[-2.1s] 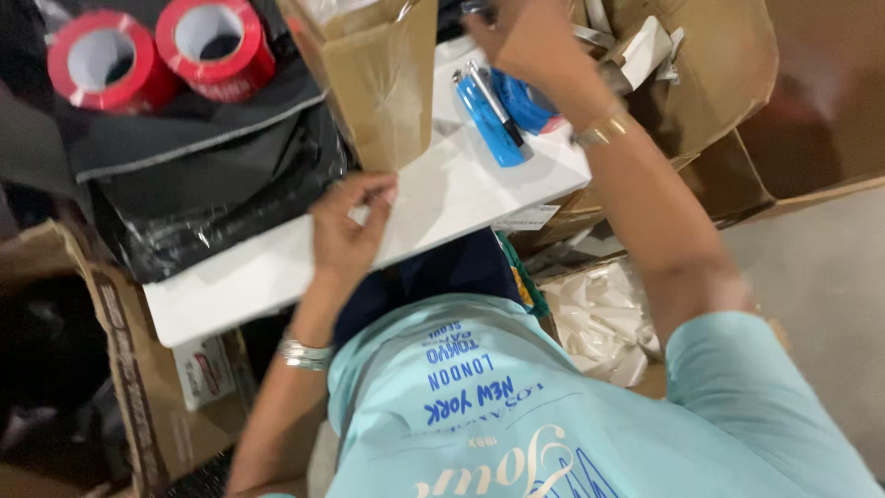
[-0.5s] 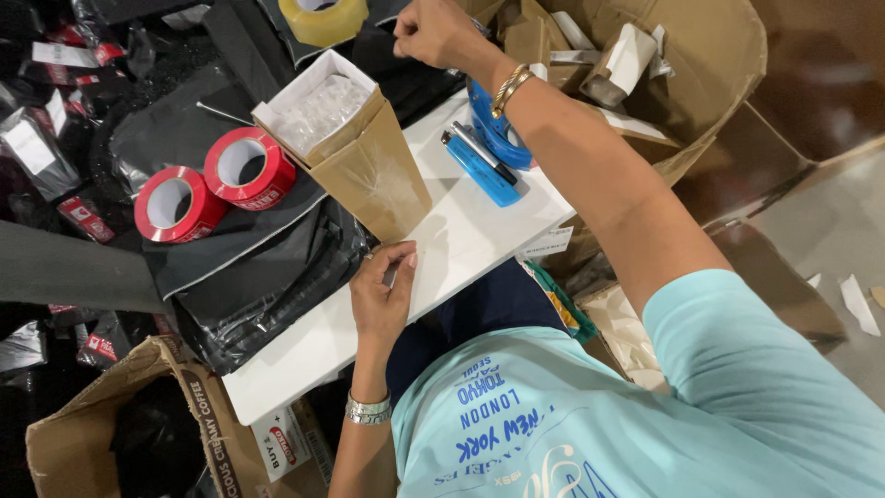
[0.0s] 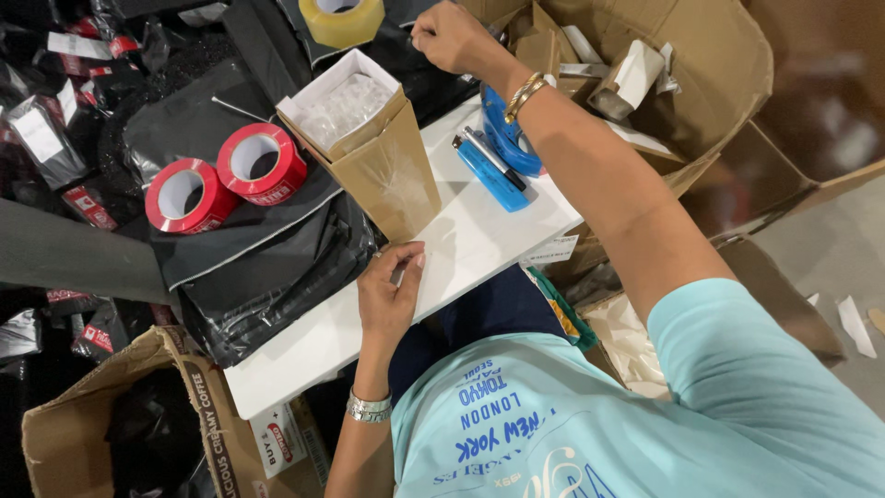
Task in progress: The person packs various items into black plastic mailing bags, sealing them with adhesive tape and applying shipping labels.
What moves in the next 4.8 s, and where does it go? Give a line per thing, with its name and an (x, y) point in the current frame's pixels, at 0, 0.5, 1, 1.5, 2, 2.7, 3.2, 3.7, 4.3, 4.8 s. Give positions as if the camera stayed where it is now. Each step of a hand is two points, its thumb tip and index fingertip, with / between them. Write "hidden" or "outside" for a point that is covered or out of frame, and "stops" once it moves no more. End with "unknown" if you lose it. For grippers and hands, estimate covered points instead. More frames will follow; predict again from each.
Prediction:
black plastic mailing bag: (422, 72) (408, 55) (384, 153) (406, 296) (424, 271) (411, 259) (385, 223) (436, 209) (370, 145) (431, 232)
left hand: (420, 258)/(420, 248) (419, 263)/(421, 252) (355, 291)/(301, 243) (265, 279)/(258, 253) (281, 208)/(284, 201) (297, 207)/(303, 206) (254, 107)/(261, 117) (320, 144)/(314, 142) (355, 198)/(353, 185) (368, 194)/(359, 193)
right hand: (416, 41)/(420, 42) (413, 20)/(418, 15) (376, 286)/(321, 305) (420, 192)/(404, 181) (454, 139)/(464, 159) (454, 191)/(460, 181) (354, 41)/(370, 60) (404, 113)/(412, 112) (429, 153)/(428, 158) (428, 174)/(433, 172)

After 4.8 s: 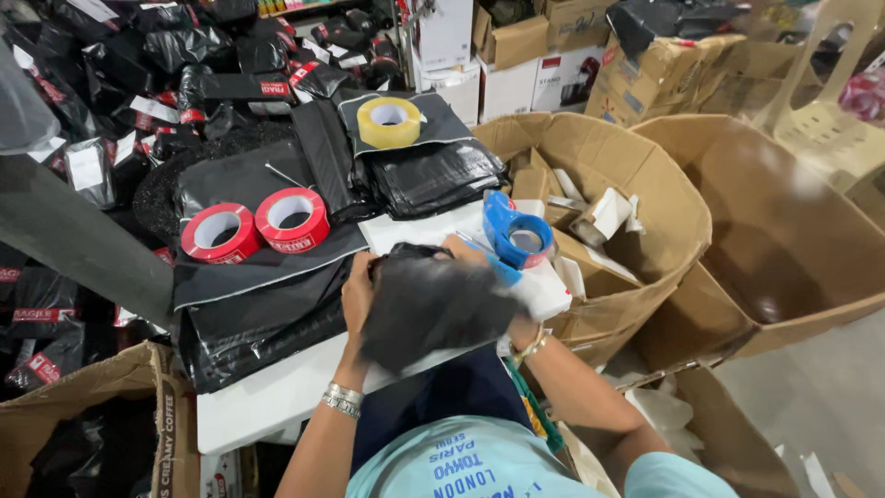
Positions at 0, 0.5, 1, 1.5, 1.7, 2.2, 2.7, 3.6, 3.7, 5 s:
black plastic mailing bag: (431, 304) (421, 202) (419, 292) (384, 249) (390, 277) (402, 306) (393, 305) (393, 308) (392, 306) (385, 271)
left hand: (384, 262)/(376, 260) (306, 170)/(289, 173) (279, 141)/(265, 138) (359, 334)/(352, 329) (397, 414)/(373, 396) (371, 409)/(347, 375) (361, 412)/(349, 381) (339, 416)/(332, 391) (332, 417)/(315, 374) (347, 333)/(340, 368)
right hand: (438, 253)/(442, 253) (522, 120)/(528, 120) (458, 107)/(475, 109) (486, 281)/(466, 281) (497, 347)/(486, 341) (497, 353)/(486, 324) (388, 409)/(382, 398) (708, 300)/(712, 293) (684, 290)/(694, 278) (455, 295)/(482, 317)

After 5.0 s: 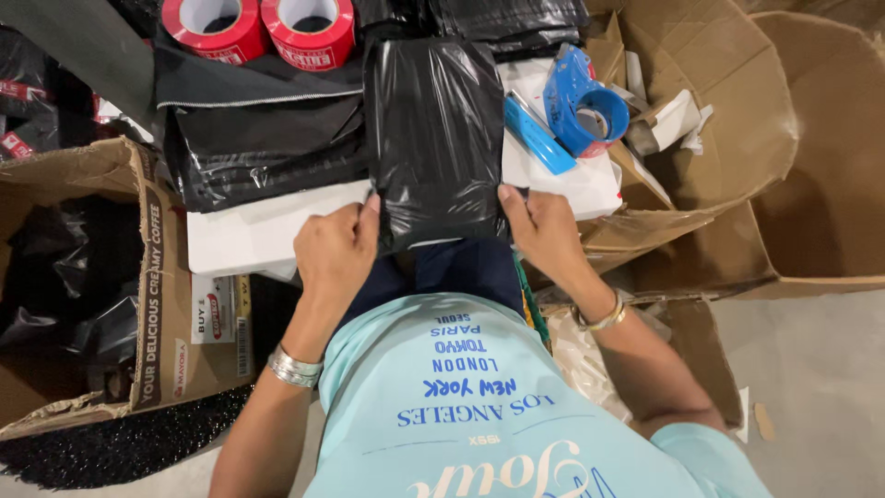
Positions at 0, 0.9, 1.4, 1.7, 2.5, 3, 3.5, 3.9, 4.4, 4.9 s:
black plastic mailing bag: (438, 141) (439, 136) (438, 109) (441, 114) (441, 116) (407, 186) (411, 197) (409, 164) (426, 93) (434, 96)
blue tape dispenser with red tape: (585, 105) (585, 105) (585, 105) (585, 105) (580, 43) (409, 128) (414, 141) (432, 78) (399, 159) (415, 173)
left hand: (377, 202)/(360, 238) (386, 217)/(389, 201) (431, 203)/(406, 169) (421, 219)/(413, 184) (425, 221)/(411, 191) (432, 223)/(419, 198) (425, 229)/(412, 204) (424, 230)/(412, 206) (418, 227)/(400, 201) (416, 230)/(397, 198)
right hand: (506, 192)/(526, 225) (513, 206)/(510, 194) (460, 221)/(469, 211) (492, 209)/(489, 205) (634, 21)/(612, 7) (428, 71)/(404, 78) (421, 77)/(394, 90) (461, 10)/(423, 16) (412, 128)/(387, 124) (432, 146)/(409, 140)

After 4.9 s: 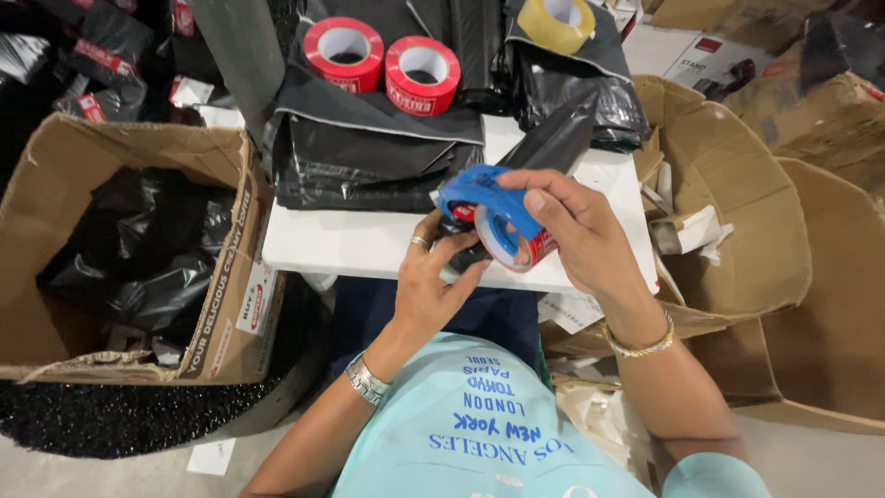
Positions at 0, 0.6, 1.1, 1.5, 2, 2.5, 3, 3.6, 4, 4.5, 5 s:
black plastic mailing bag: (536, 155) (508, 155) (501, 166) (498, 180) (502, 173) (497, 174) (506, 178) (485, 212) (497, 207) stops
blue tape dispenser with red tape: (498, 214) (618, 331) (557, 292) (569, 281) (601, 289) (557, 284) (664, 183) (657, 185) stops
white shipping label: (570, 310) (570, 310) (570, 310) (570, 310) (570, 310) (570, 310) (570, 310) (570, 310) (571, 341) (533, 254) (518, 204)
left hand: (482, 264)/(474, 232) (434, 193)/(409, 163) (399, 221)/(430, 220) (426, 285)/(437, 289) (480, 274)/(506, 241) (488, 270)/(500, 239) (481, 265)/(471, 212) (391, 204)/(391, 188) (421, 234)/(406, 203) (547, 325)/(548, 266) (486, 217)/(506, 198)
right hand: (532, 195)/(507, 185) (663, 365)/(651, 332) (581, 311)/(575, 289) (587, 286)/(577, 268) (594, 296)/(585, 275) (537, 291)/(531, 265) (638, 197)/(655, 160) (648, 302)/(654, 302) (588, 355)/(584, 347) (541, 311)/(547, 302) (504, 303)/(527, 273)

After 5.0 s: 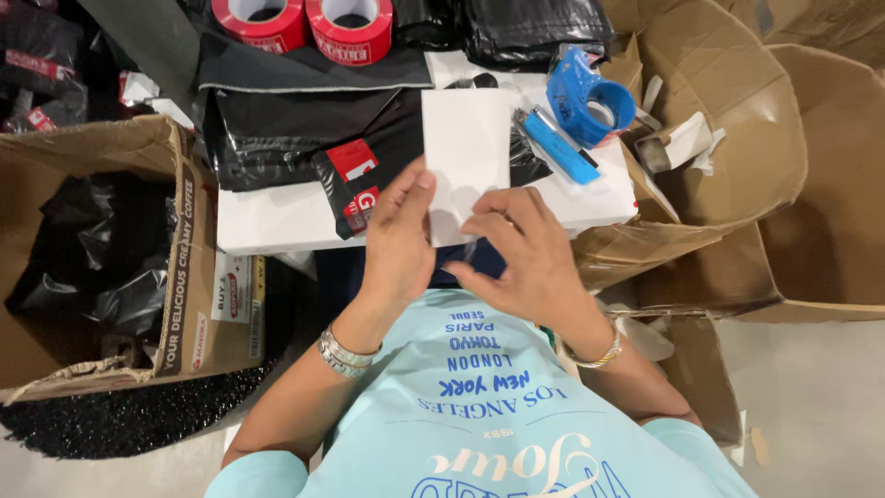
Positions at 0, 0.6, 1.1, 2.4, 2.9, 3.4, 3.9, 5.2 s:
black plastic mailing bag: (391, 159) (391, 159) (391, 159) (391, 159) (391, 159) (391, 159) (391, 159) (429, 164)
white shipping label: (466, 159) (520, 186) (483, 215) (498, 217) (499, 217) (500, 233) (516, 235) (440, 156)
left hand: (427, 177)/(448, 154) (473, 230)/(475, 189) (469, 233)/(479, 205) (468, 239)/(491, 216) (468, 245)/(494, 217) (487, 245)/(495, 226) (466, 223)/(469, 233) (489, 282)/(500, 205)
right hand: (456, 262)/(471, 227) (487, 245)/(495, 240) (490, 239)/(489, 237) (505, 222)/(499, 227) (505, 223)/(500, 230) (504, 241)/(502, 239) (548, 269)/(552, 268) (486, 216)/(472, 220)

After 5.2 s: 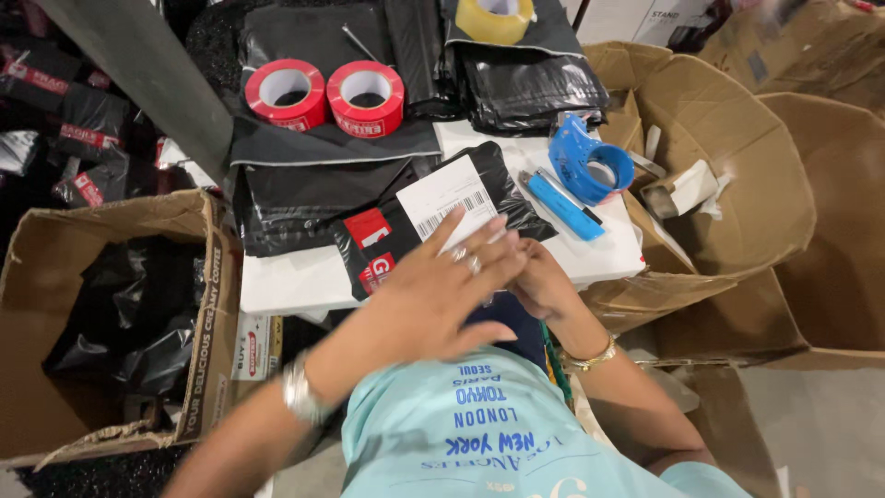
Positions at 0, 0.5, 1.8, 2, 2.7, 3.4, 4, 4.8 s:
black plastic mailing bag: (436, 221) (471, 208) (726, 170) hidden hidden hidden hidden hidden
white shipping label: (448, 202) (460, 227) (771, 67) hidden hidden hidden hidden hidden
long brown cardboard box with white label: hidden hidden hidden hidden (580, 35) (599, 152) (566, 173) (463, 242)
left hand: (497, 323)/(506, 249) (412, 284)/(427, 190) (501, 303)/(461, 175) (489, 271)/(483, 190) (516, 21)/(481, 30) (576, 187)/(578, 175) (597, 196)/(584, 95) (435, 299)/(416, 218)
right hand: (494, 254)/(480, 257) (483, 264)/(483, 256) (666, 149)/(660, 131) (663, 18)/outside (542, 23)/(543, 29) (581, 162)/(625, 147) unknown

